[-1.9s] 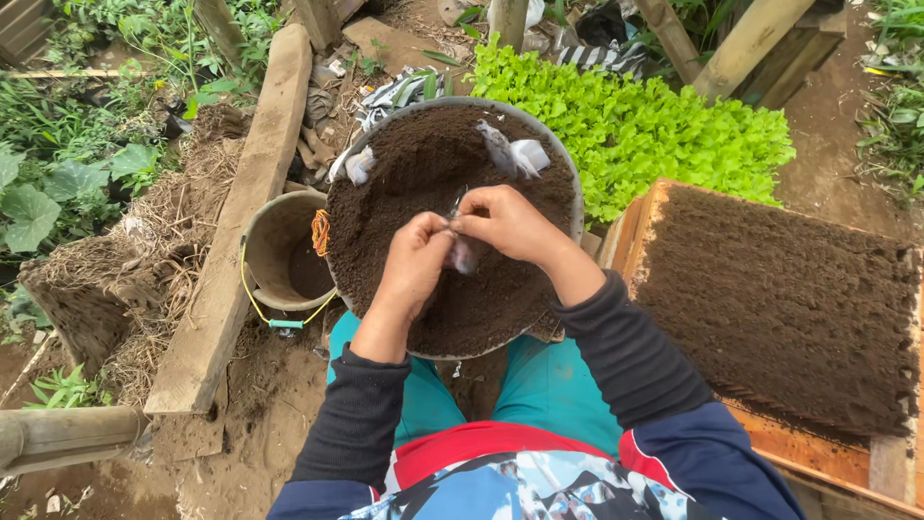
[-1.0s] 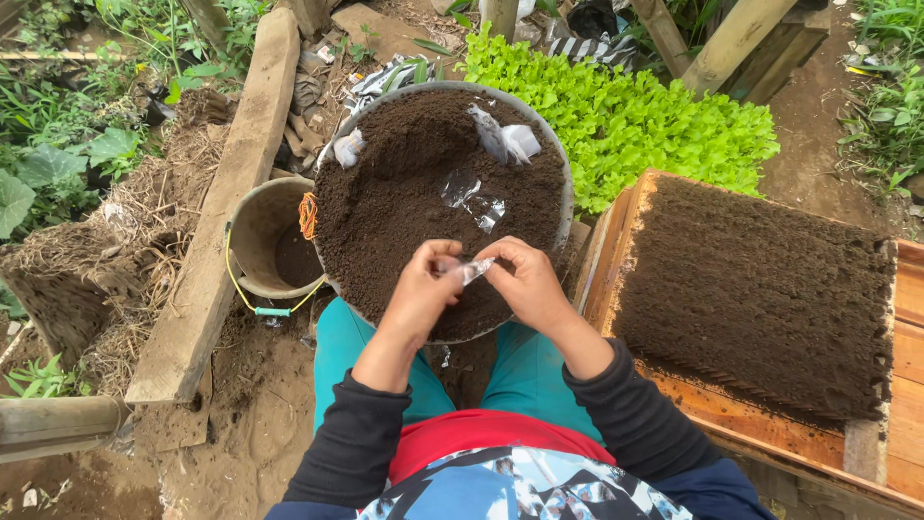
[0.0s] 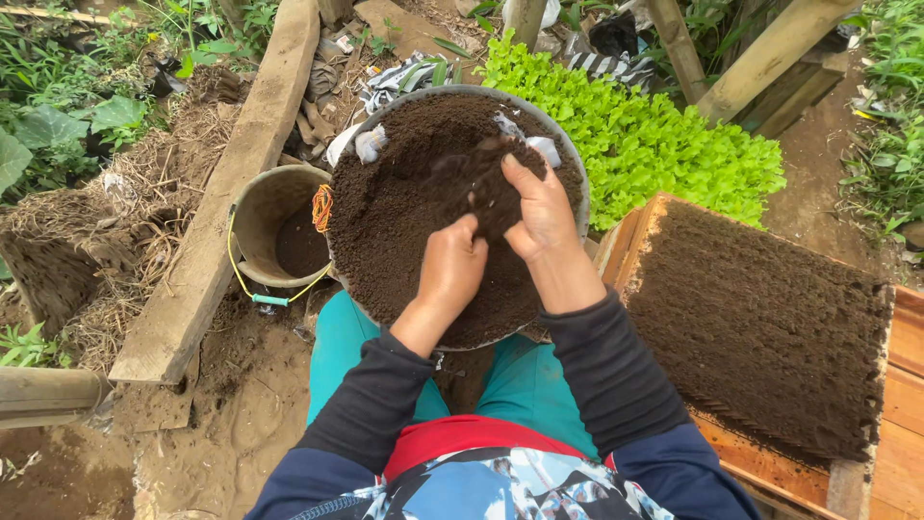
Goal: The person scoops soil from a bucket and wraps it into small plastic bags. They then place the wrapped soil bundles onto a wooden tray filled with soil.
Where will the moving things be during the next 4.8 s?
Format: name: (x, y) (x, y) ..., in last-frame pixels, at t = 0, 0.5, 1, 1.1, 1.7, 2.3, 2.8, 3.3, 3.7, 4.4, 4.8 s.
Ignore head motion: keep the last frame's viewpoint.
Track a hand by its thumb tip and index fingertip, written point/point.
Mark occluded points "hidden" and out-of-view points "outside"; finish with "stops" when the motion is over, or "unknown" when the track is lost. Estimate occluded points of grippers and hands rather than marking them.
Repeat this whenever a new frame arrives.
small clear plastic bag: (458, 237) (479, 232) (480, 240) (466, 245) (457, 242) (483, 238) (682, 380) (629, 385) (622, 375) hidden hidden
left hand: (473, 241)/(480, 237) (479, 250)/(497, 230) (453, 211)/(465, 210) (439, 198)/(459, 216) (413, 206)/(454, 218) (432, 210)/(478, 218) (457, 240)/(462, 253) (443, 250)/(445, 265) (444, 249)/(452, 267) (437, 249)/(445, 264) (487, 220)/(479, 214)
right hand: (500, 161)/(506, 148) (513, 204)/(510, 180) (490, 253)/(481, 244) (484, 256)/(477, 234) (489, 173)/(499, 159) (491, 245)/(507, 220) (678, 377)/(689, 377) (635, 399)/(635, 392) (634, 390)/(628, 377) (493, 191)/(493, 177) (510, 178)/(514, 181)

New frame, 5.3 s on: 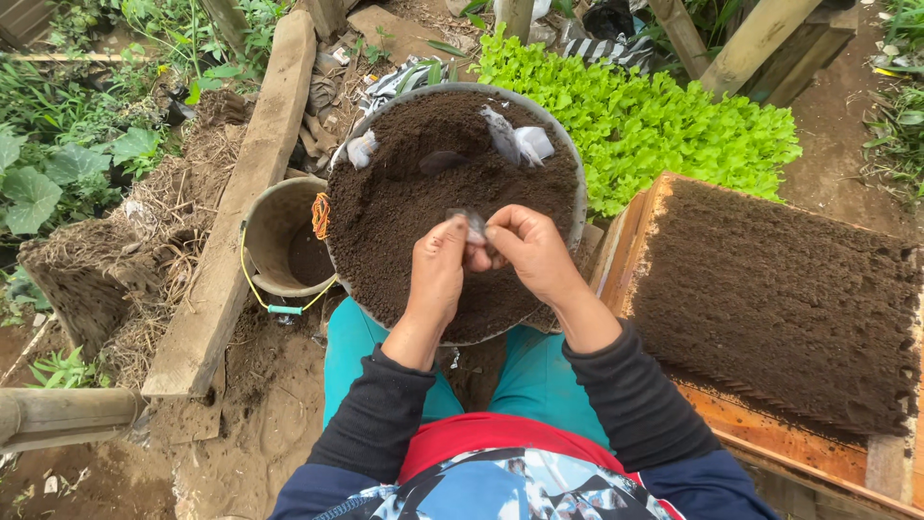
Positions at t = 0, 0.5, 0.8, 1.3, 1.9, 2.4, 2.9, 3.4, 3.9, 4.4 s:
small clear plastic bag: (469, 228) (458, 237) (423, 239) (444, 236) (466, 234) (460, 241) (451, 241) (462, 244) (650, 270) (652, 374)
left hand: (460, 216)/(481, 238) (450, 232)/(455, 221) (396, 225)/(394, 206) (454, 241)/(454, 238) (466, 243)/(472, 228) (433, 201)/(458, 216) (420, 203)/(441, 219) (416, 210)/(451, 213) (463, 210)/(484, 232) (463, 247)/(468, 265)
right hand: (490, 228)/(487, 225) (463, 262)/(462, 245) (456, 241)/(451, 216) (464, 155)/(473, 141) (498, 227)/(480, 217) (480, 242)/(472, 222) (473, 202)/(475, 184) (470, 192)/(483, 175) (652, 279)/(670, 266) (660, 370)/(668, 367)

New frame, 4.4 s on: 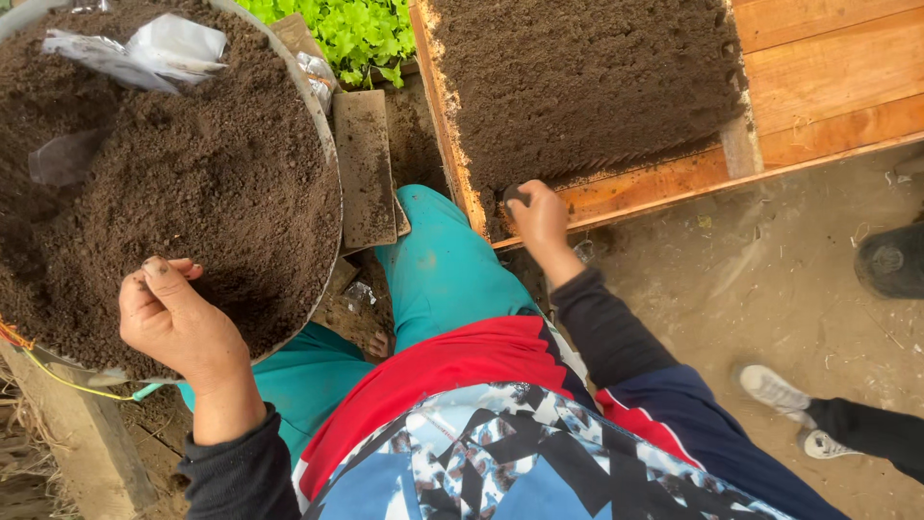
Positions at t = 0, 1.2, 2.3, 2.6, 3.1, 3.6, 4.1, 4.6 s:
small clear plastic bag: (65, 157) (65, 157) (209, 217) (204, 219) (129, 245) (178, 223) (219, 204) (179, 217)
left hand: (146, 264)/(189, 270) (87, 293)/(129, 301) (175, 227)/(188, 221) (146, 241)/(134, 225) (22, 263)/(30, 246) (187, 233)/(189, 208) (173, 227)/(181, 195) (52, 209)/(117, 214)
right hand: (512, 201)/(518, 191) (56, 151)/(17, 135) (194, 237)/(163, 222) (207, 249)/(186, 240) (152, 209)/(137, 174) (98, 155)/(67, 119) (225, 224)/(214, 227) (200, 223)/(188, 160)

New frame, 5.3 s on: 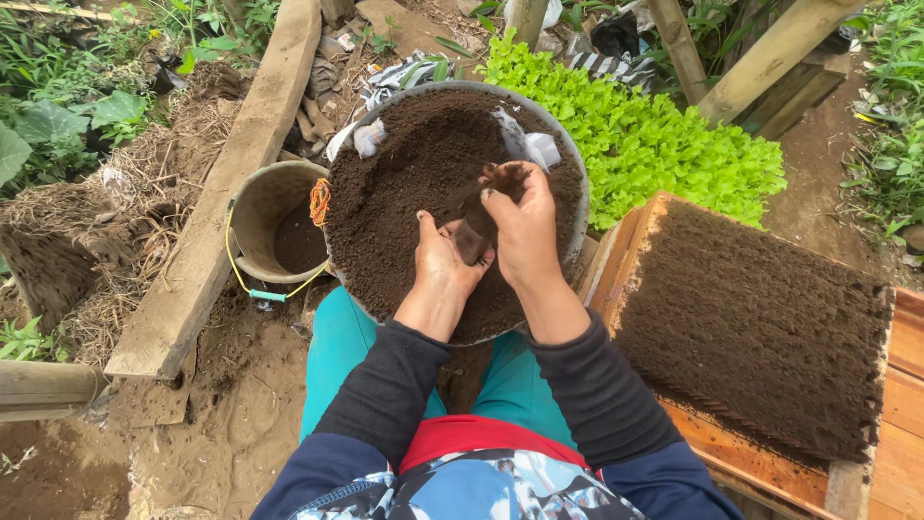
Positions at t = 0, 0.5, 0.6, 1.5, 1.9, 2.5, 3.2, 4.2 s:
small clear plastic bag: (469, 240) (615, 269) (668, 321) (622, 379) hidden hidden hidden hidden
small clear plastic bag: hidden hidden hidden hidden hidden (544, 148) (497, 235) (428, 226)
left hand: (422, 213)/(467, 219) (487, 221)/(495, 240) (489, 233)/(490, 250) (470, 249)/(470, 268) (467, 245)/(468, 260) (481, 230)/(484, 244) (486, 233)/(491, 250) (405, 211)/(416, 196)
right hand: (485, 192)/(499, 173) (606, 281)/(627, 269) (660, 323)/(679, 317) (617, 377)/(619, 395) (605, 231)/(601, 225) (550, 144)/(554, 145) (544, 220)/(550, 210) (469, 255)/(470, 226)

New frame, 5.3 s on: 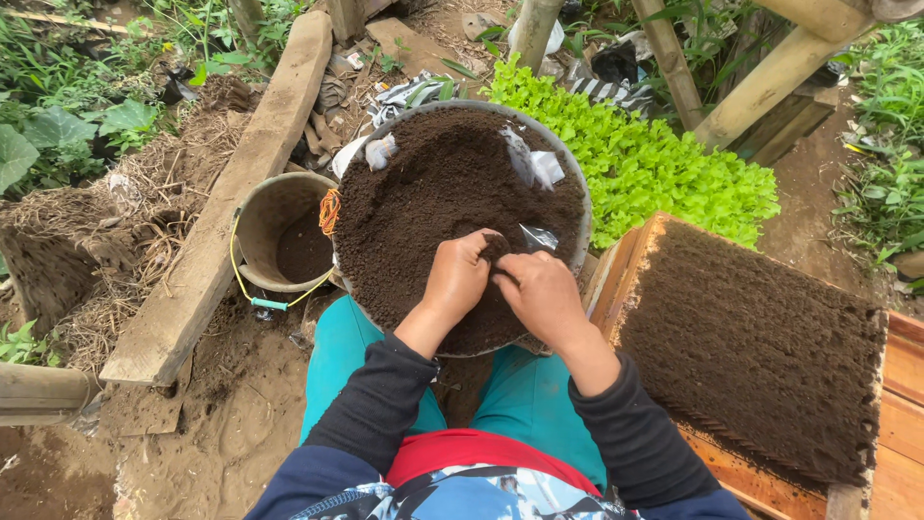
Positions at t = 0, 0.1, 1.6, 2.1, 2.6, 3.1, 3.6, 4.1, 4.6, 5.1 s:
small clear plastic bag: (494, 253) (492, 255) (618, 264) (667, 414) (638, 394) hidden hidden hidden hidden hidden
small clear plastic bag: (539, 238) (539, 238) (539, 238) (539, 238) (539, 238) (540, 241) (512, 245) (497, 264) (464, 254) (470, 262)
left hand: (481, 252)/(510, 242) (478, 244)/(498, 238) (484, 223)/(508, 244) (480, 253)/(478, 268) (478, 258)/(482, 275) (477, 253)/(482, 265) (498, 250)/(495, 236) (499, 249)/(503, 260) (460, 235)/(464, 227) (456, 243)/(454, 231)
right hand: (503, 279)/(499, 269) (499, 275)/(494, 265) (613, 280)/(635, 266) (664, 410)/(670, 412) (634, 387)/(637, 390) (565, 241)/(574, 239) (516, 237)/(514, 231) (503, 274)/(503, 251) (475, 281)/(465, 252) (489, 239)/(492, 225)

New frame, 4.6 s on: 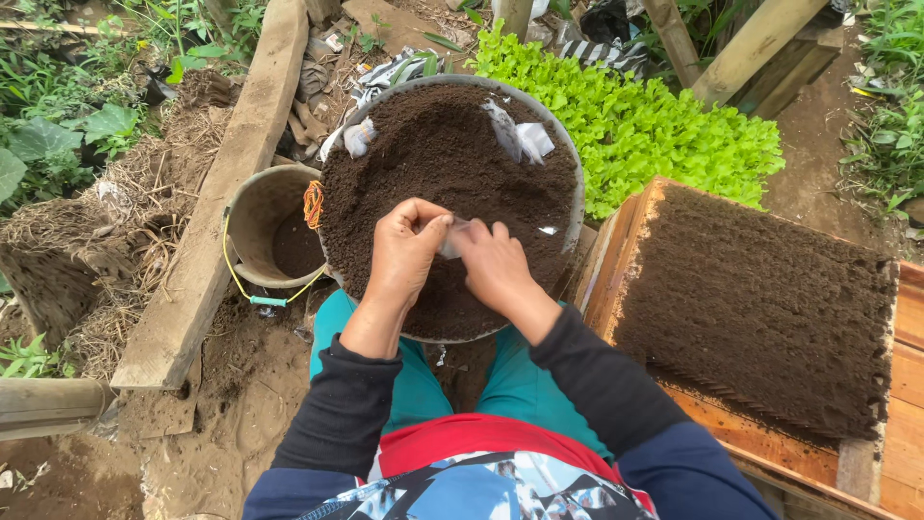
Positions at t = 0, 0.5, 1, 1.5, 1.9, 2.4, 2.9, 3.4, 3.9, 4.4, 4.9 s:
small clear plastic bag: (453, 238) (457, 247) (468, 245) (479, 244) (486, 243) (443, 227) (455, 234) (473, 224) (704, 356) (658, 373) hidden
left hand: (444, 220)/(447, 211) (439, 229)/(437, 217) (465, 246)/(473, 248) (470, 246)/(474, 223) (475, 245)/(481, 232) (419, 183)/(442, 206) (416, 204)/(454, 212) (433, 195)/(471, 204) (465, 226)/(470, 241) (458, 238)/(459, 256) (460, 233)/(463, 249)
right hand: (466, 266)/(454, 237) (477, 222)/(479, 206) (498, 166)/(506, 158) (500, 204)/(502, 177) (497, 263)/(491, 259) (466, 226)/(468, 197) (478, 161)/(493, 147) (480, 231)/(497, 208) (702, 359)/(717, 358) (647, 377)/(652, 380) (631, 291)/(634, 283)

